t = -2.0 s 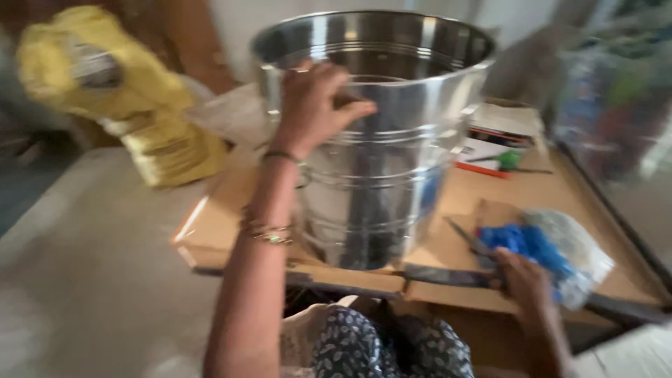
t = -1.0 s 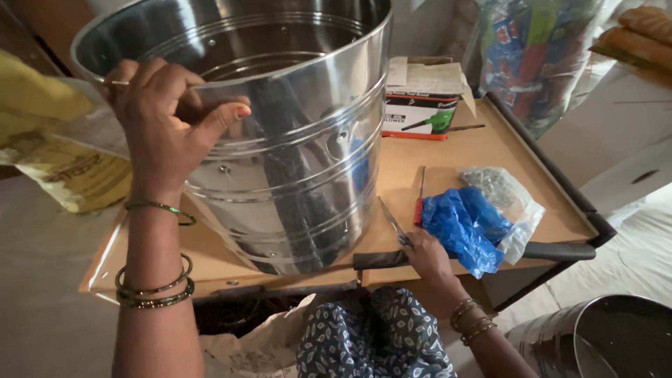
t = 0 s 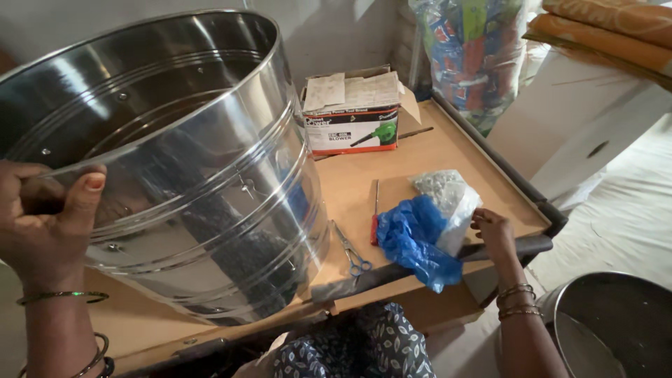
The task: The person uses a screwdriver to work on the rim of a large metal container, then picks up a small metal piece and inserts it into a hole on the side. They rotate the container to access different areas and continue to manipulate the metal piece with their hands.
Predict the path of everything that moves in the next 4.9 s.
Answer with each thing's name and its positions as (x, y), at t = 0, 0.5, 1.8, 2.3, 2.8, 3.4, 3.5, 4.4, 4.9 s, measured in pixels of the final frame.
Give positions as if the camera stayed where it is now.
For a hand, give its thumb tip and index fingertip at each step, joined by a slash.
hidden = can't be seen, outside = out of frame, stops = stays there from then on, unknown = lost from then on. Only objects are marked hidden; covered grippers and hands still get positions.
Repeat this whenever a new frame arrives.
large steel drum: (181, 170) (180, 170) (177, 184) (172, 188) (156, 193) stops
clear plastic bag of bolts: (449, 202) (459, 200) (451, 188) (451, 191) (459, 207) stops
small metal bolt: hidden hidden hidden hidden (398, 274) (315, 343) (314, 348) (311, 348) (320, 346)
left hand: (101, 179)/(60, 191) (98, 185)/(61, 199) (107, 175)/(56, 197) (107, 167)/(52, 190) (296, 301)/(276, 281) (303, 360)/(298, 352) (297, 364)/(295, 356) (301, 360)/(300, 351) (311, 356)/(306, 348)
right hand: (478, 218)/(474, 211) (496, 216)/(488, 210) (469, 209)/(473, 206) (479, 215)/(479, 214) (401, 283)/(395, 278) (335, 341)/(325, 341) (332, 334)/(323, 345) (324, 339)/(316, 336) (333, 327)/(322, 350)

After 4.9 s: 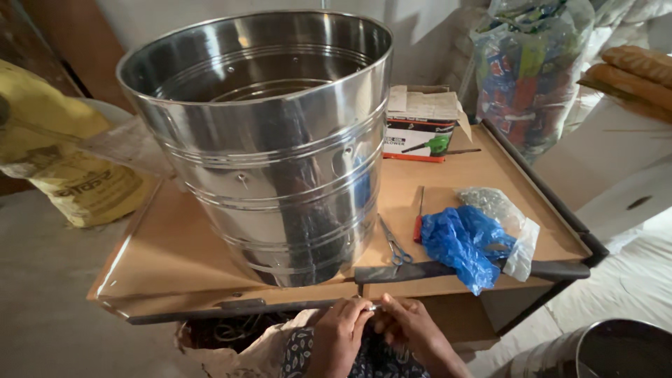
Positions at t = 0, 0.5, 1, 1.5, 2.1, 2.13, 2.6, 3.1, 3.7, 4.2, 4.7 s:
small metal bolt: (374, 308) (378, 309) (380, 313) (392, 312) (396, 314) (395, 313) (397, 312) (400, 310) stops
left hand: (368, 312)/(364, 304) (371, 314)/(368, 305) (376, 317)/(372, 309) (388, 315)/(386, 308) (395, 316)/(392, 309) (395, 316)/(392, 309) (394, 316)/(392, 307) (398, 314)/(397, 303) stops
right hand: (386, 294)/(371, 314) (391, 305)/(382, 306) (399, 300)/(385, 315) (407, 309)/(399, 306) (405, 305)/(398, 317) (404, 306)/(398, 314) (412, 309)/(403, 307) (416, 301)/(400, 305) (418, 308)/(407, 305) (417, 301)/(399, 306) (415, 307)/(406, 299)

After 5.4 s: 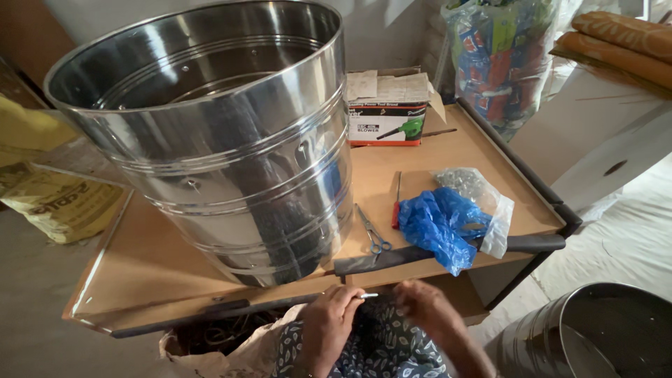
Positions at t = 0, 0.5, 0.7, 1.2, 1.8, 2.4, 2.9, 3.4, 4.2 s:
blue plastic bag: (441, 225) (436, 224) (421, 222) (434, 219) (416, 218) (432, 225) (420, 223) (418, 228) (425, 234)
small metal bolt: (368, 296) (346, 303) (357, 302) (423, 234) (409, 229) (421, 202) (417, 198) (385, 234) (414, 279)
left hand: (361, 298)/(357, 293) (339, 306)/(336, 298) (351, 305)/(347, 296) (420, 239)/(419, 230) (411, 230)/(407, 223) (425, 203)/(421, 200) (419, 199)/(417, 197) (384, 235)/(384, 233) (409, 282)/(401, 277)
right hand: (408, 281)/(401, 290) (442, 233)/(450, 226) (403, 234)/(410, 216) (421, 198)/(423, 195) (426, 216)/(421, 210) (455, 242)/(455, 241) (424, 217)/(426, 220) (427, 226)/(428, 226) (460, 264)/(431, 264)

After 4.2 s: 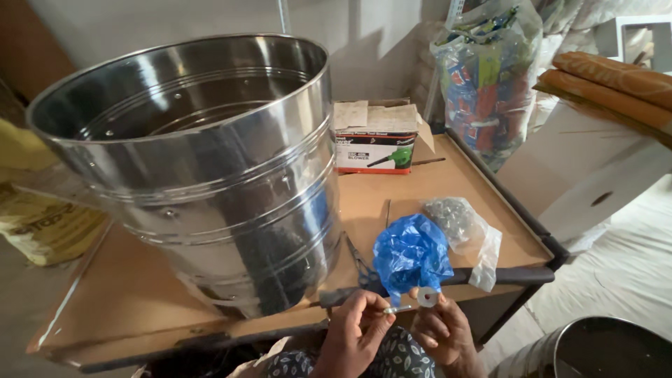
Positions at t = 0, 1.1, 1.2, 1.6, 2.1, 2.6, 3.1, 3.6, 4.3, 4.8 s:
large steel drum: (210, 176) (210, 176) (210, 176) (210, 176) (210, 176) (210, 176) (210, 176) (210, 176) (235, 186) (239, 187)
small metal bolt: (397, 310) (305, 320) (291, 322) (138, 282) (126, 243) (138, 224) (130, 231) (128, 239) stops
flat metal washer: (427, 297) (335, 299) (317, 304) (131, 278) (120, 240) (133, 220) (123, 229) (120, 239) stops
left hand: (390, 315)/(383, 309) (322, 318)/(312, 316) (313, 319)/(302, 315) (188, 280)/(179, 278) (169, 237)/(160, 235) (174, 223)/(165, 225) (178, 234)/(158, 231) (174, 314)/(165, 307) (222, 337)/(214, 330) (280, 329)/(249, 301)
right hand: (444, 295)/(416, 294) (353, 301)/(352, 296) (339, 305)/(338, 299) (333, 305)/(329, 294) (345, 309)/(340, 301) (344, 309)/(339, 303) (329, 355)/(321, 340) (321, 247)/(316, 241) (259, 62)/(250, 64) (286, 60)/(275, 59)

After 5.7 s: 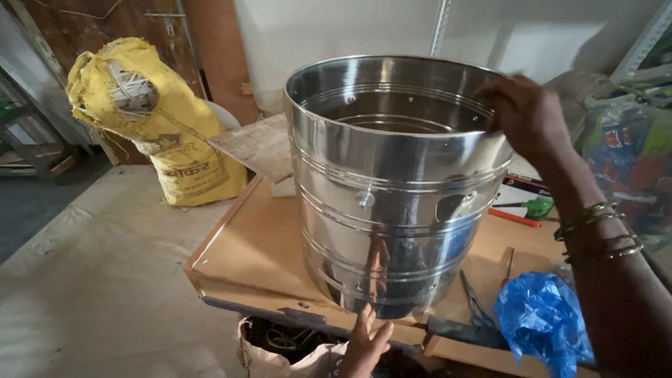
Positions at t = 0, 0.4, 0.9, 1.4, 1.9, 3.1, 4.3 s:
large steel drum: (397, 187) (395, 185) (395, 183) (421, 173) (423, 172) (535, 214) (448, 212)
small metal bolt: (364, 200) (364, 200) (364, 200) (364, 200) (364, 200) (371, 352) (317, 257)
left hand: (389, 323)/(368, 304) (388, 319)/(377, 313) (373, 300)/(392, 303) (368, 298)/(382, 297) (341, 280)/(348, 274) (352, 326)/(374, 333) (323, 263)/(330, 261)
right hand: (490, 98)/(478, 98) (450, 114)/(448, 117) (414, 166)/(449, 150) (412, 188)/(460, 177) (411, 202)/(459, 186) outside (356, 347)/(353, 317)

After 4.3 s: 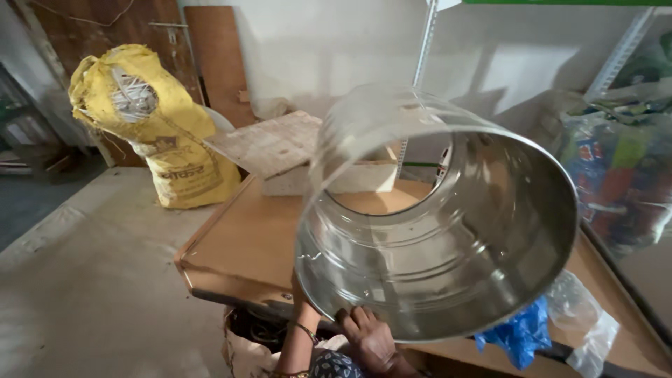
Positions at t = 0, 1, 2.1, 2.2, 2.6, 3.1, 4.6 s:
large steel drum: (430, 215) (454, 208) (462, 208) (462, 207) (462, 210) (463, 212) (448, 214)
left hand: (313, 262)/(320, 261) (324, 232)/(328, 237) (328, 235)/(332, 238) (329, 236)/(333, 238) (330, 235)/(334, 237) (329, 236)/(334, 238) (347, 208)/(343, 173)
right hand: (344, 340)/(341, 311) (325, 315)/(344, 297) (362, 252)/(357, 250) (360, 249)/(354, 250) (363, 245)/(365, 246) (365, 251)/(367, 254) (480, 304)/(466, 317)

